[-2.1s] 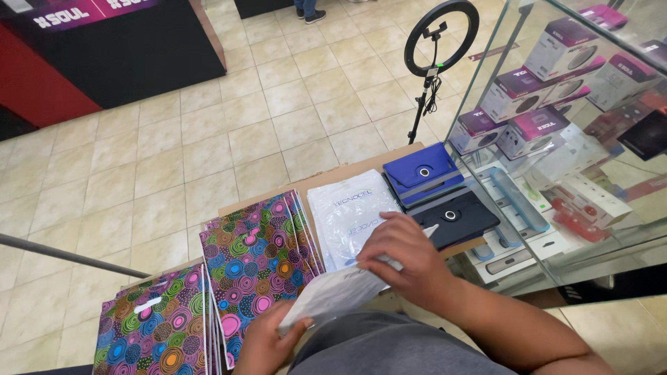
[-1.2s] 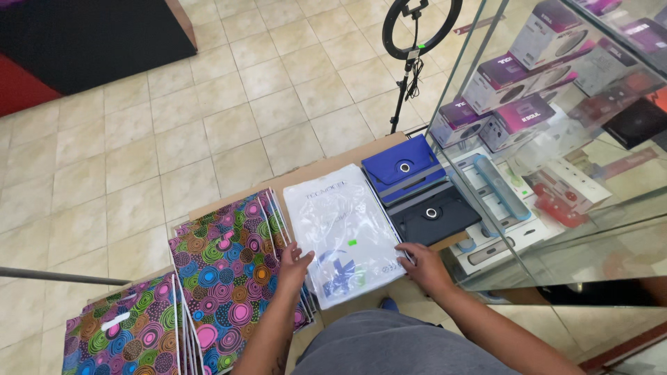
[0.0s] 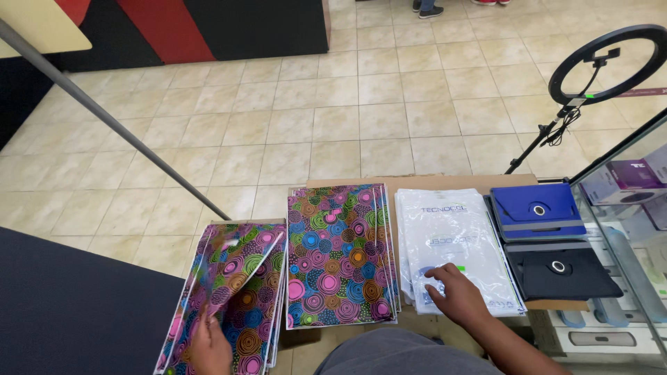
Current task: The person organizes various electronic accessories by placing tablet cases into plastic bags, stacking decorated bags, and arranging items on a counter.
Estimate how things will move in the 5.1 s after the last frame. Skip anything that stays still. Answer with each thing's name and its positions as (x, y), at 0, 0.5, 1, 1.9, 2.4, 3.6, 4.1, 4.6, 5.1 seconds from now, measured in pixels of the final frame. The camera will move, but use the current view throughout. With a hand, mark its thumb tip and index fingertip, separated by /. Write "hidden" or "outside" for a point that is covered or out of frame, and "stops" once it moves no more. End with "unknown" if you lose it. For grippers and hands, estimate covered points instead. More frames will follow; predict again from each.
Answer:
colorful circle-patterned plastic bag: (224, 292) (373, 229) (428, 241) (389, 260) (397, 277) (378, 272) (325, 256) (320, 251) (339, 248)
white Tecnocel pouch with clear window: hidden hidden hidden hidden hidden (521, 247) (561, 261) (555, 269) (550, 276)
light blue tablet case: hidden hidden hidden hidden hidden (488, 253) (504, 255) (498, 262) (497, 270)
left hand: (212, 317)/(208, 307) (331, 291)/(336, 262) (384, 296)/(393, 290) (303, 283)/(296, 269) (308, 286)/(304, 273) (304, 268)/(298, 264) (282, 287)/(290, 289) (305, 299)/(301, 299) (349, 288)/(349, 288)
right hand: (428, 288)/(426, 277) (383, 298)/(366, 247) (427, 257)/(415, 253) (501, 255)/(501, 255) (525, 262)/(517, 260) (579, 256)/(551, 242) (617, 280)/(597, 256) (606, 289)/(586, 266) (600, 294)/(579, 275)

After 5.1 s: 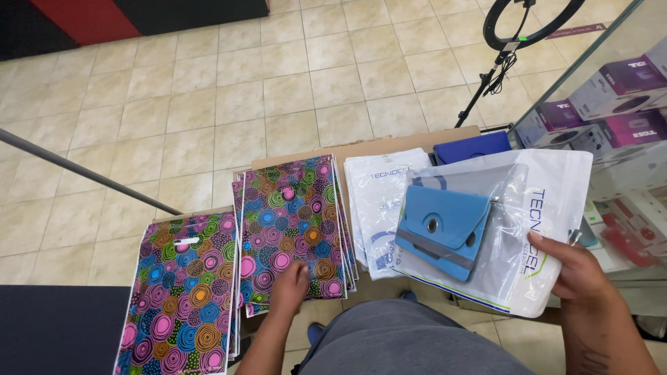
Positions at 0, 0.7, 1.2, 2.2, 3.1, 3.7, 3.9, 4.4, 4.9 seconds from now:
colorful circle-patterned plastic bag: (289, 231) (280, 231) (290, 228) (227, 320) stops
white Tecnocel pouch with clear window: (490, 227) (507, 254) (497, 257) (391, 263) (339, 252) (350, 256) (356, 261) (353, 259) (331, 255)
light blue tablet case: (443, 229) (459, 252) (452, 254) (383, 255) (330, 253) (344, 267) (336, 255) (339, 264) (419, 240)
left hand: (306, 268)/(307, 268) (337, 231)/(325, 212) (344, 232)/(334, 212) (379, 296)/(376, 310) (324, 278)/(325, 299) (354, 292)/(349, 322) (374, 307)/(369, 334) (315, 258)/(306, 232) (265, 272)/(261, 261)
right hand: (533, 239)/(515, 222) (549, 265)/(534, 249) (537, 266)/(522, 251) (392, 319)/(379, 315) (375, 285)/(360, 281) (387, 274)/(391, 265) (357, 268)/(366, 244) (355, 235)/(355, 213) (468, 220)/(461, 219)

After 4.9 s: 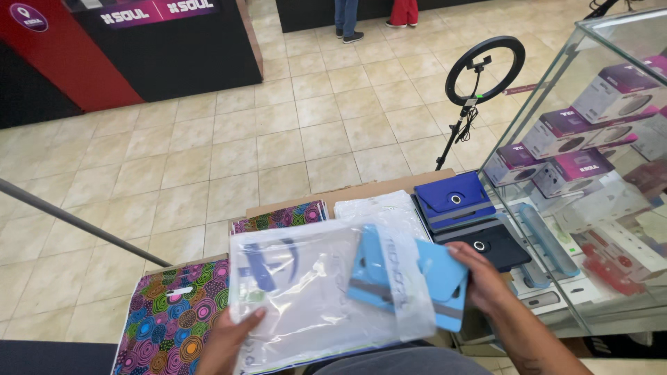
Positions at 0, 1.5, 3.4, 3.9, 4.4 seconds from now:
white Tecnocel pouch with clear window: (325, 292) (262, 270) (363, 268) (354, 288) (339, 336)
light blue tablet case: (409, 276) (489, 251) stops
left hand: (262, 311)/(258, 302) (220, 312)/(218, 301) outside outside/(311, 354) (295, 366)/(298, 351)
right hand: (450, 253)/(445, 253) (484, 274)/(513, 275) (442, 340)/(427, 341) (421, 340)/(401, 327) (415, 349)/(390, 327)

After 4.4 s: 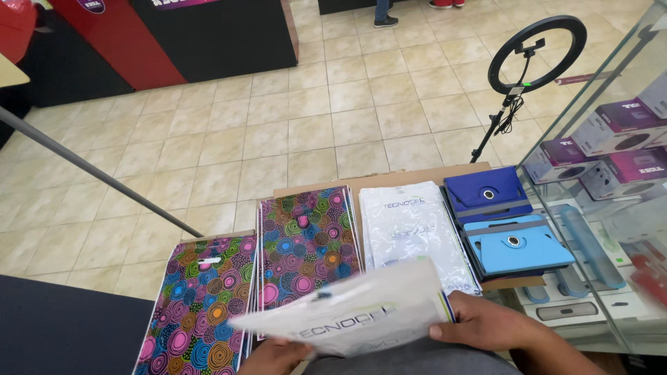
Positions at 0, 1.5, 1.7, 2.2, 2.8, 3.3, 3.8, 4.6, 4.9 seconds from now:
white Tecnocel pouch with clear window: (354, 315) (363, 311) (362, 304) (357, 309) (342, 309) (346, 320) (361, 318) (394, 199) (422, 244)
left hand: (311, 338)/(315, 325) (306, 304)/(305, 309) (304, 295)/(302, 297) (321, 296)/(320, 293) (336, 306)/(332, 302) (351, 318)/(342, 309) (375, 317)/(364, 308) (356, 251)/(358, 254) (385, 271)/(378, 284)
right hand: (430, 336)/(407, 312) (427, 298)/(418, 292) (420, 298)/(412, 282) (412, 292)/(414, 291) (394, 292)/(391, 291) (388, 303)/(390, 300) (377, 312)/(379, 303) (454, 253)/(460, 214) (459, 284)/(457, 262)

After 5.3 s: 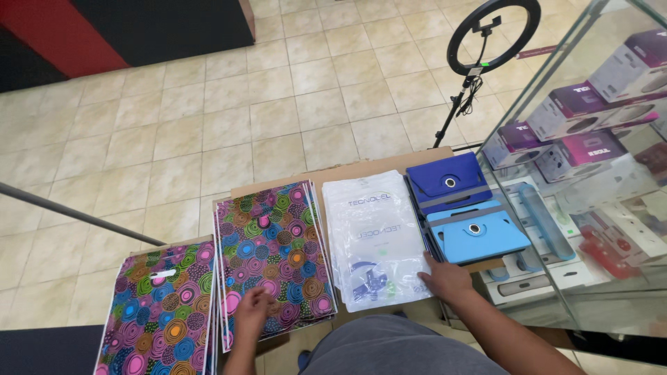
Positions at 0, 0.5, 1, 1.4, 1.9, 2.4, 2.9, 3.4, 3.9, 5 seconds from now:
colorful circle-patterned plastic bag: (158, 318) (159, 326) (136, 325) (165, 275) (307, 254) (294, 238) (282, 296) (291, 278) (207, 263) (260, 265)
white Tecnocel pouch with clear window: hidden hidden hidden hidden hidden hidden hidden hidden (458, 198) (435, 237)
black tablet case: hidden hidden hidden hidden hidden hidden hidden hidden (431, 192) (407, 237)
left hand: (268, 291)/(268, 291) (198, 343)/(170, 330) (135, 355)/(132, 362) (128, 338)/(124, 343) (308, 313)/(310, 293) (241, 294)/(239, 278) (194, 321)/(192, 304) (210, 298)/(205, 283) (172, 315)/(189, 309) (327, 320)/(296, 285)
right hand: (419, 273)/(426, 251) (419, 266)/(434, 242) (381, 271)/(389, 257) (331, 303)/(328, 273) (317, 268)/(311, 272) (331, 276)/(327, 258) (376, 262)/(365, 248) (377, 268)/(368, 256) (491, 212)/(489, 204) (467, 245)/(466, 245)

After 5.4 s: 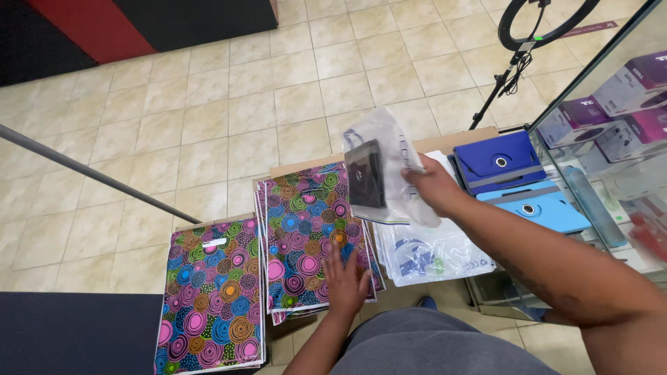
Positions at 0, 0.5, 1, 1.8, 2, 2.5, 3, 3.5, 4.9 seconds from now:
colorful circle-patterned plastic bag: (311, 237) (314, 243) (332, 316) stops
white Tecnocel pouch with clear window: (388, 169) (365, 175) (379, 238) (376, 267) (376, 270) (354, 248) (351, 263) (344, 269) (260, 224)
black tablet case: (366, 175) (353, 187) (391, 268) (371, 261) (367, 259) (357, 256) (352, 284) (315, 292) (542, 215)
left hand: (368, 270)/(354, 247) (318, 272)/(305, 259) (361, 285)/(368, 279) (398, 311)/(389, 312) (399, 329)/(404, 325) (329, 276)/(332, 261) (353, 295)/(340, 318) (389, 287)/(370, 305) (229, 277)/(222, 270)
right hand: (404, 172)/(398, 162) (367, 178)/(370, 173) (362, 232)/(378, 235) (368, 301)/(383, 299) (374, 314)/(386, 312) (381, 269)/(385, 282) (398, 260)/(386, 268) (341, 275)/(332, 228) (580, 184)/(591, 175)

